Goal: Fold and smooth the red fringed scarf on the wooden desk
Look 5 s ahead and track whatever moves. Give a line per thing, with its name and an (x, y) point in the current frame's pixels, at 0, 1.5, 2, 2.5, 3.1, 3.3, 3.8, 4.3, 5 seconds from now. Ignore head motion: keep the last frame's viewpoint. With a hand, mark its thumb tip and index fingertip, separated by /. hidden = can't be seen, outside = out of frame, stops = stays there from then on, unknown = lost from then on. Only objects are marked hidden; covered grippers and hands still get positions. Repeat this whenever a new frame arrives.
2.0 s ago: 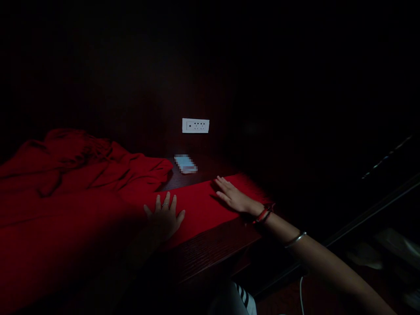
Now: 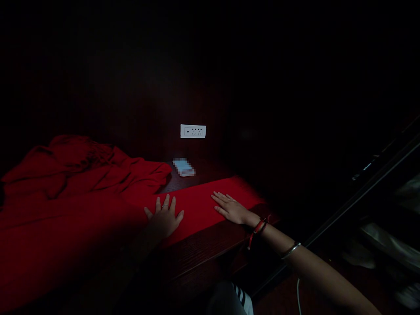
red fringed scarf: (154, 219) (154, 219) (155, 218) (155, 216) (156, 217) (157, 215) (157, 216) (156, 217) (145, 223)
right hand: (215, 209)/(211, 196) (201, 202)/(198, 190) (237, 174)/(233, 173) (239, 180)/(237, 180) (234, 179)/(231, 179) (241, 178)/(237, 177) (236, 179)/(232, 179) (240, 191)/(239, 190) (215, 219)/(210, 204)

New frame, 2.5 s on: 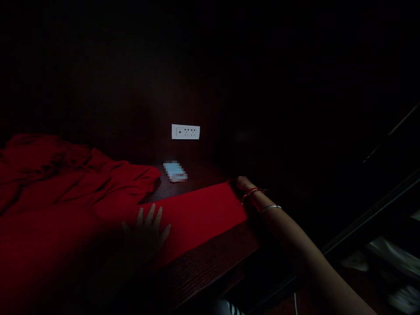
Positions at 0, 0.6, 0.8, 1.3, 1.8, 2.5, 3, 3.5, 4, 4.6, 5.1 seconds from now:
red fringed scarf: (139, 229) (139, 230) (141, 228) (141, 229) (139, 231) (121, 244) (121, 244) (121, 244) (118, 247) (115, 254) (115, 253)
right hand: (235, 185)/(233, 185) (230, 184)/(226, 184) (237, 184)/(232, 181) (232, 185)/(227, 184) (236, 198)/(235, 196) (207, 235)/(202, 216) (196, 249)/(190, 228) (167, 275)/(158, 261) (162, 266)/(157, 264) (168, 277)/(164, 279) (175, 262)/(162, 261)

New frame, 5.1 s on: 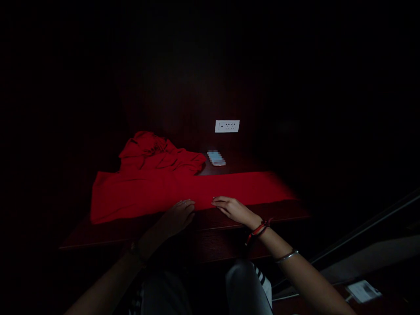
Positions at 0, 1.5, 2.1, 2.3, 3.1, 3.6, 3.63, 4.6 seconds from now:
left hand: (192, 213)/(195, 210) (196, 205)/(198, 194) (196, 206)/(197, 195) (200, 203)/(200, 192) (196, 208)/(194, 195) (126, 207)/(117, 196) (127, 208)/(120, 196) (109, 224)/(111, 199)
right hand: (218, 207)/(210, 206) (226, 199)/(225, 188) (265, 195)/(263, 186) (246, 192)/(246, 183) (230, 200)/(228, 189) (196, 213)/(193, 201) (196, 213)/(194, 201) (211, 210)/(204, 201)

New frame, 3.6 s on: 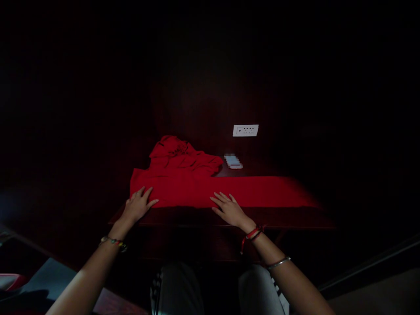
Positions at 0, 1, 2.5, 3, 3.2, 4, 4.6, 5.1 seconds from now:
red fringed scarf: (209, 192) (209, 192) (206, 191) (209, 189) (209, 188) (216, 179) (217, 190) (217, 192)
left hand: (156, 198)/(150, 188) (143, 209)/(145, 190) (231, 180)/(231, 177) (239, 178)/(236, 179) (238, 177)/(238, 176) (255, 154)/(256, 151) (276, 169)/(278, 168) (272, 178)/(272, 171)
right hand: (213, 209)/(211, 198) (227, 208)/(220, 199) (271, 205)/(265, 202) (263, 204)/(258, 201) (261, 203)/(256, 200) (276, 182)/(271, 179) (306, 196)/(298, 192) (301, 196)/(294, 193)

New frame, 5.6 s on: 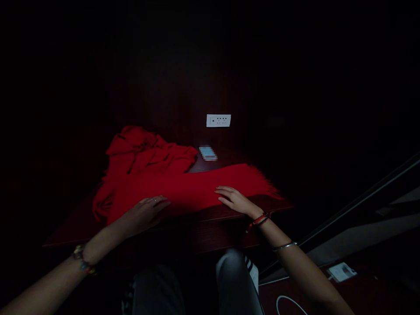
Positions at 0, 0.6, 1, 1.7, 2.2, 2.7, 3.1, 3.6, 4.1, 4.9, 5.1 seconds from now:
left hand: (159, 215)/(171, 204) (161, 186)/(169, 185) (162, 196)/(180, 188) (191, 205)/(192, 207) (199, 199)/(203, 200) (186, 197)/(193, 196) (190, 204)/(196, 203) (192, 204)/(194, 205) (204, 205)/(207, 204) (174, 215)/(191, 211) unknown
right hand: (218, 200)/(212, 193) (219, 200)/(214, 192) (222, 201)/(217, 195) (234, 200)/(228, 200) (233, 200)/(227, 197) (236, 195)/(233, 195) (239, 198)/(234, 197) (238, 199)/(233, 195) (238, 200)/(234, 198) stops

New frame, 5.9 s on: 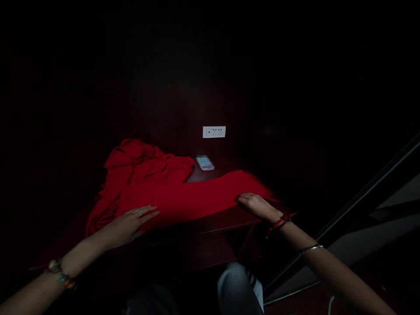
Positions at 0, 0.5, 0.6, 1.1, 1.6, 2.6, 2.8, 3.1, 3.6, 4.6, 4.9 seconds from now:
red fringed scarf: (178, 201) (179, 202) (179, 202) (179, 199) (178, 203) (174, 201) (173, 201) (172, 201) stops
left hand: (144, 227)/(160, 212) (150, 230)/(159, 212) (150, 231)/(159, 213) (152, 218)/(159, 207) (178, 182)/(182, 185) (228, 203)/(225, 193) (223, 197)/(223, 194) (225, 195)/(225, 191) (210, 209)/(202, 189) (208, 177)/(208, 176) (209, 179)/(212, 180)
right hand: (241, 203)/(235, 202) (241, 202)/(235, 201) (241, 203)/(235, 201) (251, 184)/(252, 180) (235, 172)/(234, 171) unknown

